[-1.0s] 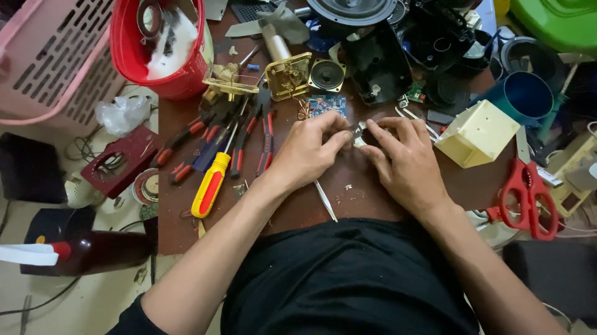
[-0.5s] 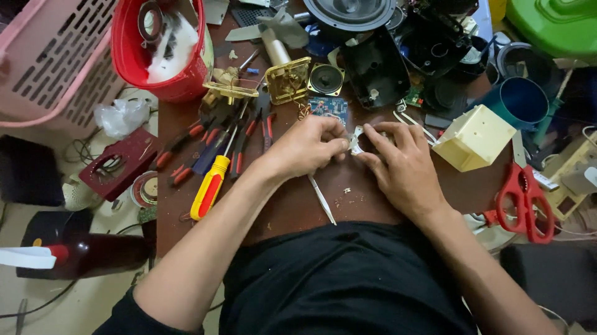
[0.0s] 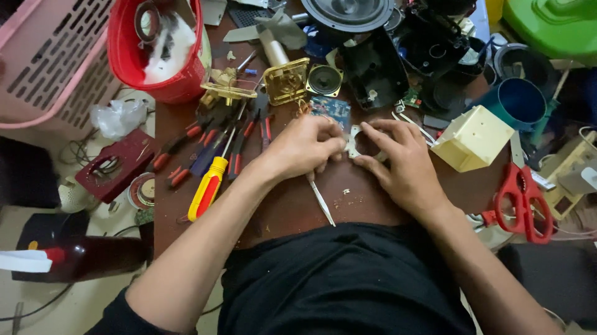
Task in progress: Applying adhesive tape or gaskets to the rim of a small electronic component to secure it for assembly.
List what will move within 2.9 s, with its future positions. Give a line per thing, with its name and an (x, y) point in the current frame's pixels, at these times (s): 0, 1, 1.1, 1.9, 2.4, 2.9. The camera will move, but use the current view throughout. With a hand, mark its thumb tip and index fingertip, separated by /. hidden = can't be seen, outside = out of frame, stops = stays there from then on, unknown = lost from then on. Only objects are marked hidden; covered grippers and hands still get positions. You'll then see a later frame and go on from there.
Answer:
left hand: (344, 144)/(346, 147) (344, 146)/(344, 146) (344, 146)/(343, 146) (348, 136)/(349, 137) (346, 133)/(351, 136) (353, 132)/(353, 131)
right hand: (355, 159)/(361, 124) (358, 157)/(361, 125) (357, 157)/(362, 125) (362, 146)/(363, 122) (364, 139)/(362, 123) (387, 129)/(379, 143)

